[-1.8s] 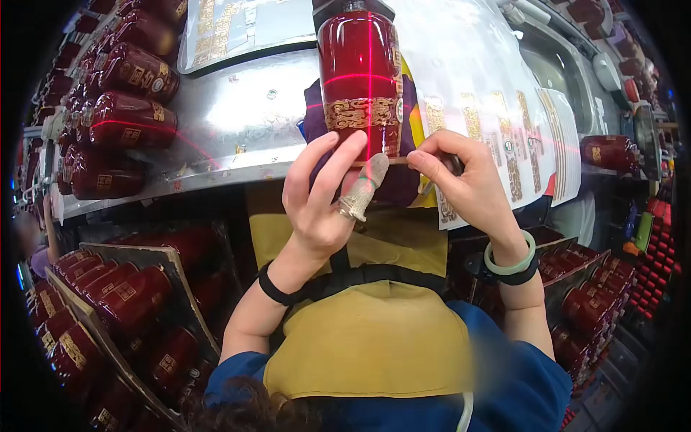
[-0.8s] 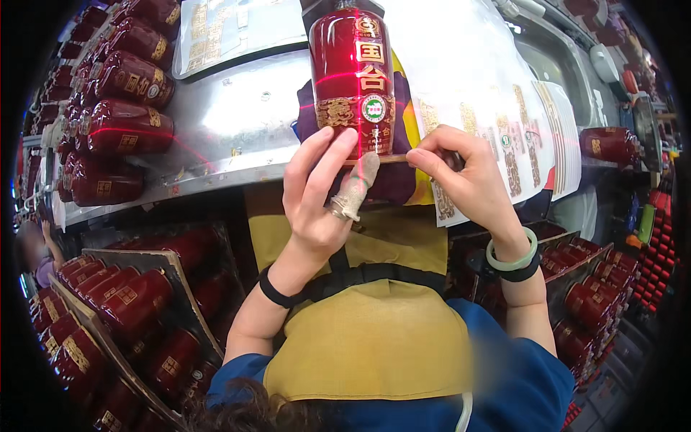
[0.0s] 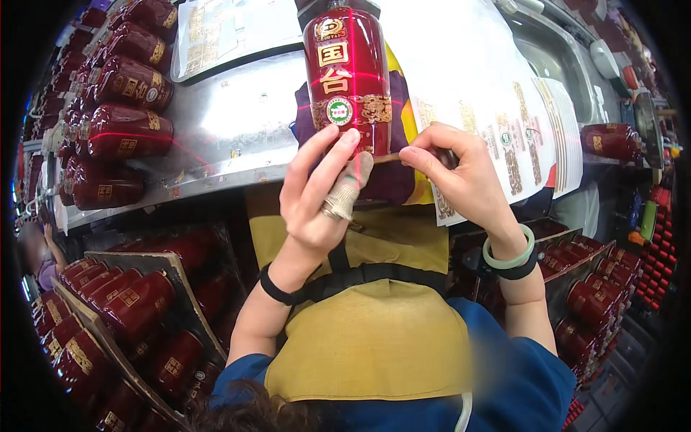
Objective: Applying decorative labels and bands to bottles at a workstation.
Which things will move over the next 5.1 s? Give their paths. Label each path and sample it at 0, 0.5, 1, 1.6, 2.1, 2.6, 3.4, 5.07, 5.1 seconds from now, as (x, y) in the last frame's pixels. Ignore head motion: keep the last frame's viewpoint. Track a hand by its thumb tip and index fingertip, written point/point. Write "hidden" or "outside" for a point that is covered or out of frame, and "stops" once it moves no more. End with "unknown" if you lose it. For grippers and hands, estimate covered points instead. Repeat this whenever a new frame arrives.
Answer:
thin gold decal strip: (383, 158) (376, 160) (368, 162) (366, 160) (378, 158) (372, 160) (372, 159) hidden hidden
dark flat scraper: (446, 159) (447, 158) (443, 161) (437, 158) (436, 156) (433, 158) (435, 154) (376, 188) (376, 188)
left hand: (359, 160)/(352, 144) (342, 161)/(332, 142) (339, 158)/(323, 135) (337, 155)/(326, 143) (360, 158)/(348, 135) (347, 160)/(339, 143) (349, 157)/(343, 142) (342, 154)/(341, 109) (342, 150)/(346, 105)
right hand: (404, 157)/(414, 157) (405, 155)/(413, 158) (399, 158)/(408, 161) (397, 157)/(406, 157) (395, 154)/(404, 155) (391, 155)/(401, 156) (393, 151)/(405, 151) (389, 157)/(389, 151) (381, 161)/(383, 155)

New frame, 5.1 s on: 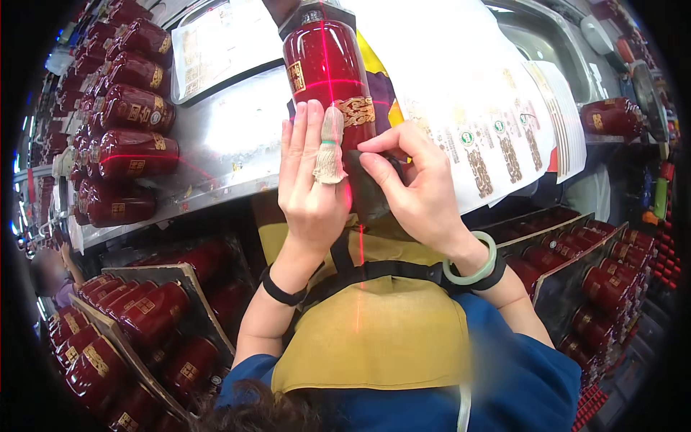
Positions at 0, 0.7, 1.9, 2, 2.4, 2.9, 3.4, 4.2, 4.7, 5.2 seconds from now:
red glass bottle with gold decals: (328, 82) (328, 91) (330, 91) (332, 91) (322, 98) (509, 236) (598, 305) hidden hidden hidden
red glass bottle with gold decals: (610, 117) (610, 117) (610, 117) (610, 117) (610, 117) (610, 117) (610, 117) (605, 115) (602, 88) (360, 135)
dark flat scraper: (367, 188) (379, 179) (378, 184) (403, 168) hidden hidden hidden hidden hidden hidden
left hand: (335, 154)/(330, 111) (324, 164)/(310, 122) (318, 166)/(297, 131) (318, 170)/(295, 133) (313, 64)/(326, 69) (468, 268)/(501, 169) (476, 183)/(495, 127) (395, 135)/(397, 96) (402, 165)/(419, 100) (344, 205)/(343, 163)
right hand: (370, 161)/(371, 155) (382, 152)/(383, 144) (384, 156)/(389, 151) (405, 140)/(410, 138) (407, 98)/(397, 96) (552, 246)/(551, 226) (617, 317)/(613, 321) (629, 107)/(633, 113) (640, 84)/(634, 80) (344, 38)/(371, 39)

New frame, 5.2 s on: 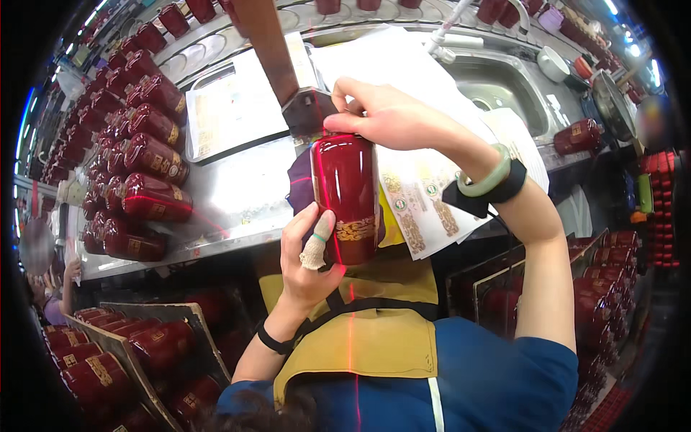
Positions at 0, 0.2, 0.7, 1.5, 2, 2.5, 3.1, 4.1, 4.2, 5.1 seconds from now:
red glass bottle with gold decals: (345, 194) (333, 183) (326, 164) (317, 166) (314, 169) (324, 163) stops
thin gold decal strip: hidden hidden hidden hidden (503, 138) (448, 135) (336, 217) stops
dark flat scraper: hidden hidden (438, 177) hidden hidden hidden (375, 217) (383, 213) stops
left hand: (335, 250)/(334, 215) (332, 237)/(309, 197) (333, 216)/(298, 172) (326, 217)/(299, 167) (324, 216)/(299, 167) (329, 215)/(303, 169) (325, 216)/(299, 178) (323, 215)/(297, 179) (323, 215)/(297, 179) (326, 222)/(320, 207)
right hand: (332, 121)/(351, 119) (311, 115)/(327, 110) (296, 179)/(349, 156) (497, 113)/(503, 108) (496, 117)/(494, 108) (462, 142)/(463, 138) (344, 216)/(353, 216) (350, 212)/(363, 213) stops

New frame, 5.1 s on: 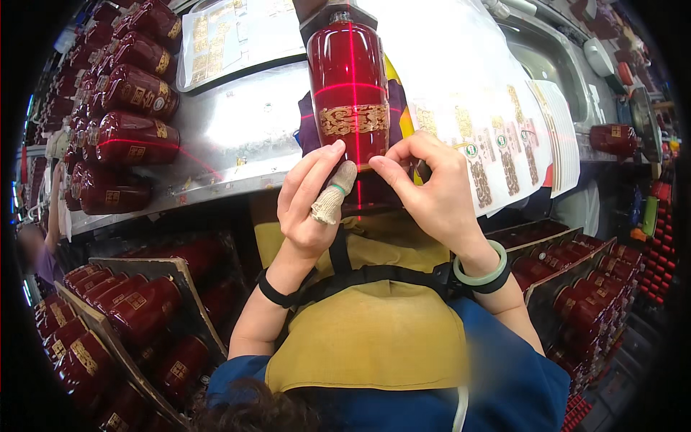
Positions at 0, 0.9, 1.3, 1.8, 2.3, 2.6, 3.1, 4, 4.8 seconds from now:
dark flat scraper: (419, 172) (439, 166) (444, 171) (449, 176) stops
left hand: (344, 172)/(340, 153) (341, 166)/(336, 151) (345, 173)/(327, 148) (333, 163)/(313, 121) (335, 161)/(316, 118) (327, 161)/(314, 125) (332, 162)/(316, 125) (338, 170)/(316, 133) (335, 163)/(313, 125)
right hand: (376, 162)/(393, 166) (399, 163)/(409, 163) (399, 168)/(410, 168) (401, 173)/(412, 173) (404, 168)/(414, 169) stops

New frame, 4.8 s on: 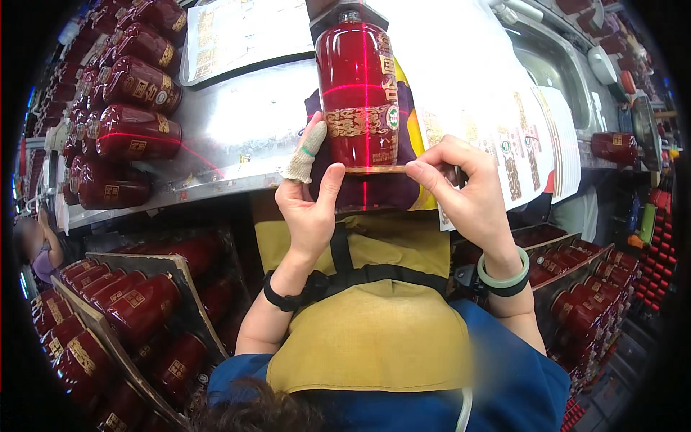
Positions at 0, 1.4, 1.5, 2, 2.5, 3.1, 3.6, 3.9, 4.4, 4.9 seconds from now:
thin gold decal strip: (375, 170) (382, 166) (381, 166) (393, 163) (383, 166) (376, 168) (386, 165) (375, 167) (377, 166) (388, 164)
dark flat scraper: (456, 176) (460, 169) (460, 170) (455, 167) (453, 169) (450, 171) (445, 167) stops
left hand: (341, 164)/(320, 124) (332, 175)/(329, 152) (333, 174)/(334, 154) (363, 169)/(360, 154) (346, 167)/(337, 148) (338, 165)/(337, 156) (363, 163)/(358, 147) (342, 163)/(340, 155) (353, 160)/(346, 149) (366, 163)/(360, 142)
right hand: (411, 170)/(419, 172) (420, 164)/(428, 166) (420, 162)/(429, 167) (416, 162)/(426, 163) (413, 164)/(420, 165) (407, 168)/(417, 167) (403, 163)/(413, 163) stops

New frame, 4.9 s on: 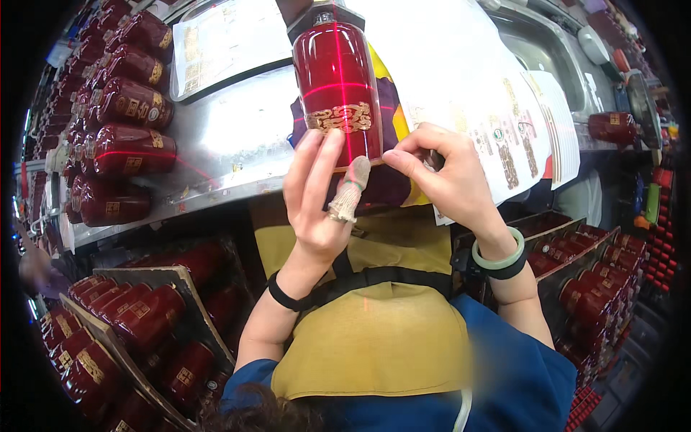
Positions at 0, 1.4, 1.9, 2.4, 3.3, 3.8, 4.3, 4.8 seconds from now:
thin gold decal strip: (375, 162) (369, 164) (357, 166) (366, 164) (355, 168) (354, 167) (370, 163) (368, 162)
dark flat scraper: (432, 160) (430, 161) (425, 160) (440, 148) (411, 157) (409, 157) (418, 183) (411, 166)
left hand: (353, 163)/(342, 142) (347, 163)/(335, 146) (332, 168)/(323, 149) (341, 162)/(335, 149) (333, 171)/(325, 150) (344, 170)/(341, 158) (350, 170)/(321, 149) (344, 179)/(344, 145)
right hand: (391, 157)/(399, 156) (385, 159)/(393, 156) (380, 159)/(390, 157) (398, 144)/(407, 143) (363, 161)/(382, 153) (364, 162)/(379, 155) (399, 134)/(384, 139) (411, 135)/(407, 126)

